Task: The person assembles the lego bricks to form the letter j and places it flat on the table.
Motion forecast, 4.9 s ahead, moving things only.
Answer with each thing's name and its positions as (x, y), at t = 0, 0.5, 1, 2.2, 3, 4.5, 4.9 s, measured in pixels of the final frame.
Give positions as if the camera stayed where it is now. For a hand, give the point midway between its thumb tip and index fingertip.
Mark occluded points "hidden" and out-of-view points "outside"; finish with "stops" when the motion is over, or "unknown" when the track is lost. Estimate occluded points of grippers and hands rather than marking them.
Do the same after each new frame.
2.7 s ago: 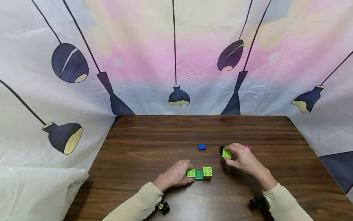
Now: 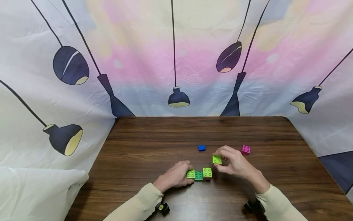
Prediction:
lime green square lego brick: (217, 160) (214, 162) (212, 164) (210, 167) (209, 170) stops
right hand: (211, 162) (208, 164) (205, 166) (203, 169) (203, 171) stops

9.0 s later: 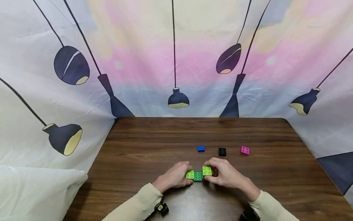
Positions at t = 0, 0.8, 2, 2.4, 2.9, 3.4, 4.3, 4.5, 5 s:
right hand: (200, 174) (200, 174) (205, 164) (210, 158) (215, 153) (218, 151) (220, 151) stops

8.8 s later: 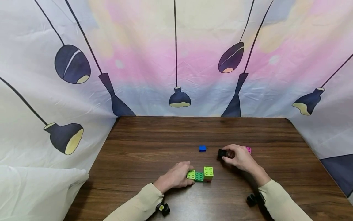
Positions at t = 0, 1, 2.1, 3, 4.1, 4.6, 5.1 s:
black square lego brick: (222, 154) (219, 153) (216, 155) (214, 158) (213, 161) (212, 163) (211, 165)
right hand: (218, 155) (216, 155) (213, 158) (211, 161) (210, 163) (209, 166) (208, 167)

